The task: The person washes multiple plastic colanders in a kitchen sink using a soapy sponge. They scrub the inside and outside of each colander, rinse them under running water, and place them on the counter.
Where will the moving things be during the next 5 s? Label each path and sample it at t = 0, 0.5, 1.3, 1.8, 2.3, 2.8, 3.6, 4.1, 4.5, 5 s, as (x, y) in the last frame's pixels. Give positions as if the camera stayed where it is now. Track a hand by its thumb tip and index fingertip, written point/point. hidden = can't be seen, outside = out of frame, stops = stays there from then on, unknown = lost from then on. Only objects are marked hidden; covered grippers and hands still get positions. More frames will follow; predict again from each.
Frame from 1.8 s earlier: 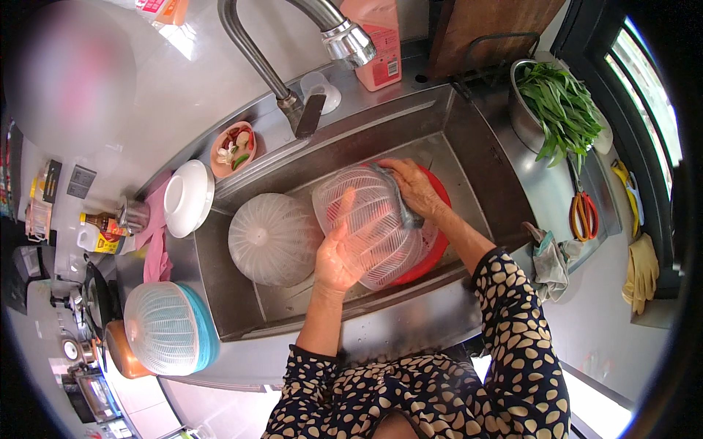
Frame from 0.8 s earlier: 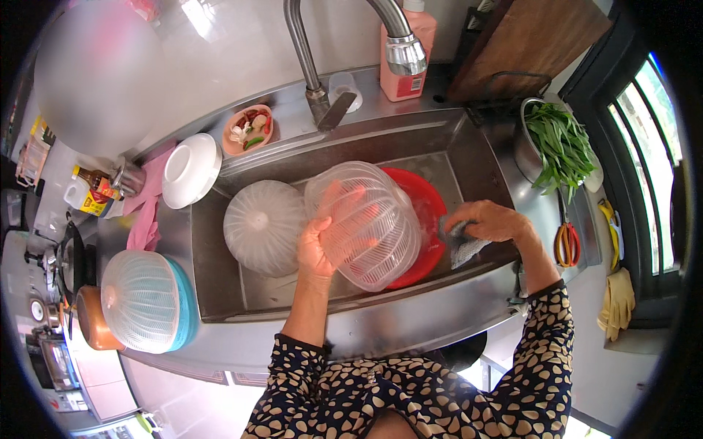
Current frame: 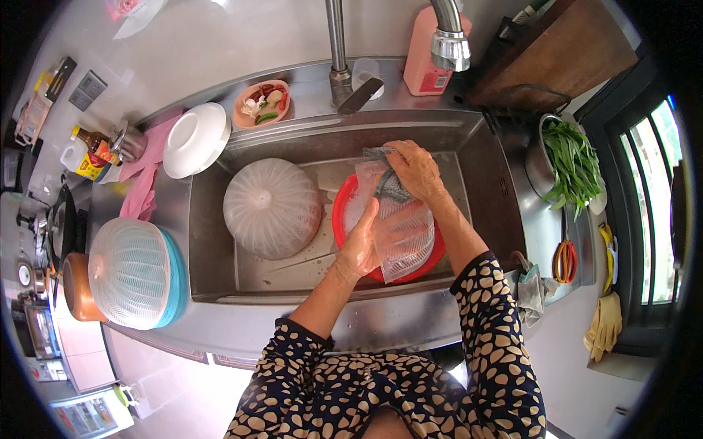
translucent white plastic mesh dome: (398, 223) (394, 218) (393, 232) (380, 215) (374, 230) (375, 232) (378, 217) (362, 222) (375, 229) (332, 203)
gray scrubbing cloth: (387, 179) (373, 215) (395, 221) (406, 188) (359, 209) (403, 211) (413, 218) (403, 205) (385, 200) (398, 208)
left hand: (370, 195)/(389, 182) (344, 193)/(383, 184) (377, 205)/(392, 200) (354, 199)/(359, 190) (323, 212)/(332, 214) (324, 206)/(341, 210) (349, 227)/(355, 218) (343, 209)/(358, 200) (363, 207)/(393, 198) (326, 202)/(351, 191)
right hand: (392, 158)/(389, 148) (384, 222)/(376, 209) (399, 207)/(391, 185) (414, 187)/(413, 174) (363, 192)/(361, 177) (412, 214)/(416, 204) (416, 207)/(415, 201) (415, 218)/(409, 201) (394, 186)/(384, 164) (397, 219)/(395, 203)

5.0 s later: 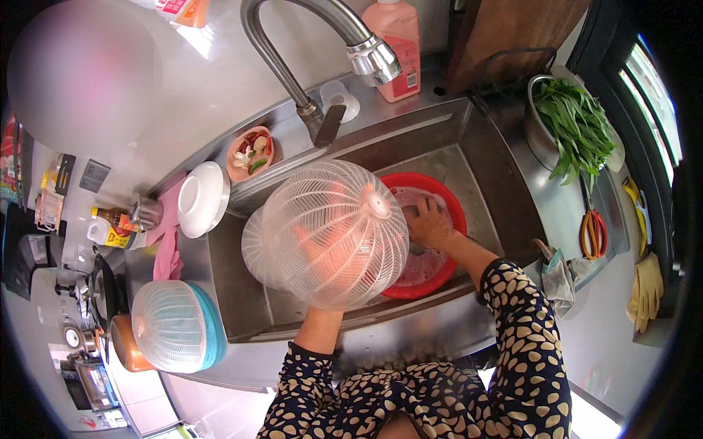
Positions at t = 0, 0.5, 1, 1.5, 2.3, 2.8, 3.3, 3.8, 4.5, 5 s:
translucent white plastic mesh dome: (335, 234) (352, 240) hidden hidden (376, 235) (397, 221) (416, 204) (405, 210) (369, 235) (395, 237)
gray scrubbing cloth: (412, 217) (423, 217) (355, 207) (401, 200) hidden hidden hidden hidden hidden hidden
left hand: (328, 234)/(352, 217) (334, 220)/(363, 201) unknown
right hand: (413, 228)/(408, 213) (438, 222)/(421, 203) (363, 215)/(352, 194) (405, 200)/(408, 199) (436, 203)/(416, 215) (465, 189)/(446, 188) (468, 195)/(461, 183) (475, 183)/(455, 176) (353, 280)/(345, 271) (475, 179)/(467, 179)

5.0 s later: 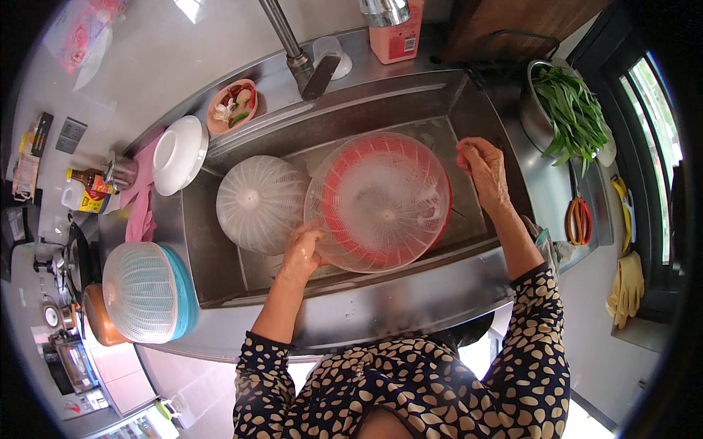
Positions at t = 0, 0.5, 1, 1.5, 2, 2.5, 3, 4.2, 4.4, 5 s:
translucent white plastic mesh dome: (377, 202) (364, 189) (381, 183) (383, 185) (383, 171) (361, 151) (374, 171) (381, 176) (388, 178) (378, 178)
gray scrubbing cloth: hidden hidden (422, 198) (367, 228) (391, 195) (338, 205) (392, 172) (385, 183) (398, 190) (371, 194)
left hand: (321, 237)/(323, 219) (301, 214)/(282, 190) (331, 203)/(315, 189) (339, 196)/(361, 196) (335, 188)/(357, 183) (319, 191)/(352, 185) (321, 185)/(354, 184) (337, 192)/(352, 179) (346, 192)/(360, 181) (330, 188)/(354, 182)
right hand: (465, 148)/(456, 148) (407, 235)/(399, 227) (428, 202)/(427, 195) (354, 217)/(356, 210) (399, 215)/(389, 195) (334, 201)/(326, 185) (396, 194)/(388, 181) (406, 188)/(397, 182) (394, 201)/(394, 191) (394, 208)/(382, 198)

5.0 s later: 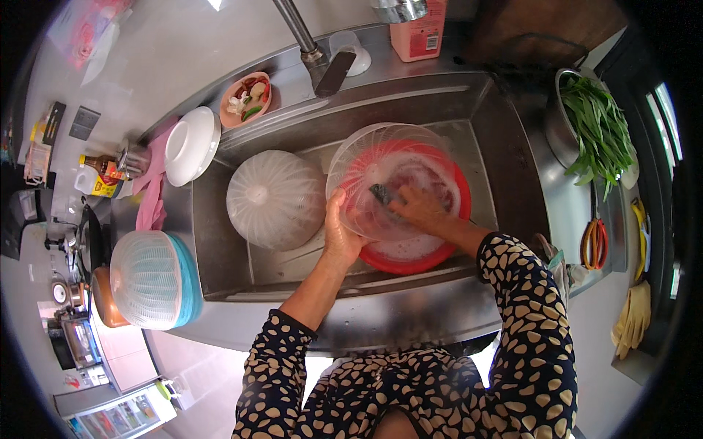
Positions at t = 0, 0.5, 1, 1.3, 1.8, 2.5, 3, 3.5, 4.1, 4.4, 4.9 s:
translucent white plastic mesh dome: (390, 182) (393, 175) (386, 154) (372, 155) (396, 187) (394, 185) (387, 183) (404, 182) (403, 195) (412, 201) (416, 206)
gray scrubbing cloth: (383, 196) (360, 224) (365, 206) (364, 221) (420, 188) (411, 202) (379, 223) (373, 230) (415, 179) (420, 174) (385, 168)
left hand: (339, 191)/(365, 184) (339, 186)/(356, 185) (366, 194)/(364, 185) (338, 192)/(353, 187) (355, 200)/(368, 193) (347, 187)/(368, 188) (336, 183)/(358, 184) (368, 202)/(367, 190) (369, 223)/(351, 184) (365, 225)/(349, 188) (366, 229)/(361, 191)
right hand: (406, 212)/(394, 202) (359, 226)/(348, 201) (369, 234)/(367, 213) (366, 237)/(359, 224) (408, 214)/(409, 201) (418, 234)/(419, 220) (394, 252)/(386, 237) (375, 253)/(374, 242) (426, 175)/(422, 168) (430, 187)/(430, 181) (414, 176)/(409, 172)

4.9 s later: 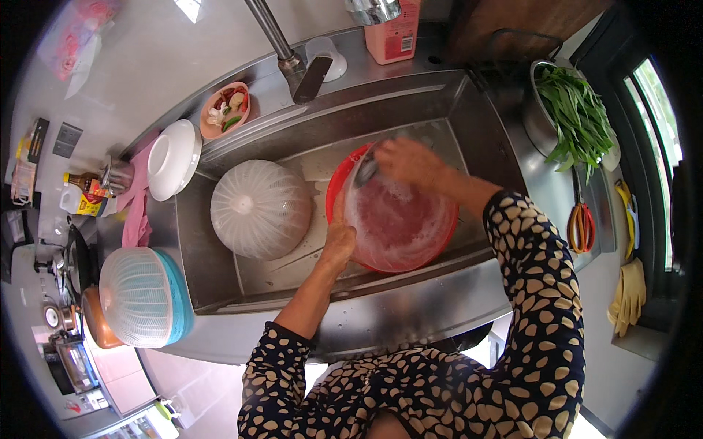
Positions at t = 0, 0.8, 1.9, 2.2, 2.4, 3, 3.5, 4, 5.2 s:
translucent white plastic mesh dome: (400, 205) (401, 200) (418, 198) (393, 195) (382, 184) (382, 171) (396, 201) (259, 212) (258, 209)
gray scrubbing cloth: (367, 170) (390, 167) (433, 180) (433, 175) (435, 176) (418, 219) hidden hidden hidden
left hand: (352, 232)/(344, 194) (355, 215)/(345, 195) (372, 222)/(375, 220) (332, 204)/(331, 188) (309, 198)/(304, 156) (304, 217)/(307, 173) (366, 267)/(313, 185) (258, 273)/(196, 216) (121, 326)/(110, 331)
right hand: (396, 175)/(391, 172) (406, 180)/(403, 165) (441, 179)/(440, 164) (444, 168)/(443, 156) (445, 173)/(444, 159) (456, 150)/(441, 161) (475, 159)/(445, 158) (335, 211)/(326, 163) (158, 259)/(156, 232)

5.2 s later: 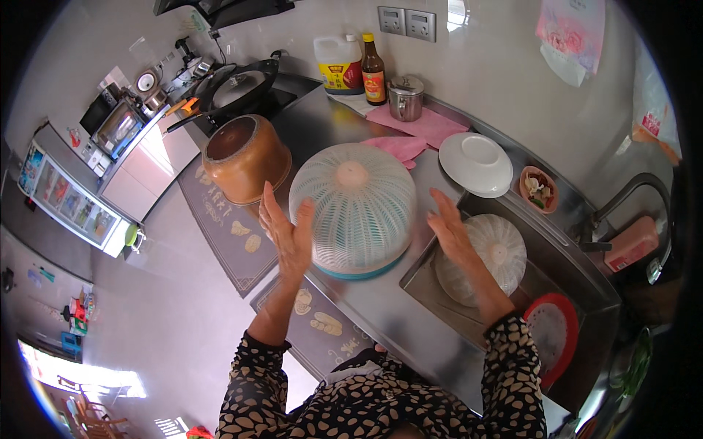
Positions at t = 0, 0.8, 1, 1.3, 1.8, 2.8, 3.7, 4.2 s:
white plastic mesh dome: (353, 207) (359, 182) (357, 179) (358, 189) (392, 184) (531, 290) (556, 331) (551, 332)
gray scrubbing cloth: hidden hidden hidden hidden hidden (541, 335) (598, 333) (595, 298)
left hand: (312, 206)/(274, 187) (315, 199)/(285, 166) (309, 189)/(284, 160) (303, 187)/(287, 162) (340, 200)/(304, 162) (511, 260)/(516, 260) (555, 323)/(557, 318) (552, 318)/(555, 319)
right hand: (428, 216)/(433, 193) (424, 197)/(433, 169) (420, 188)/(423, 163) (425, 190)/(427, 163) (479, 200)/(460, 176) (518, 348)/(525, 334) (555, 342)/(569, 334) (573, 310)/(579, 299)

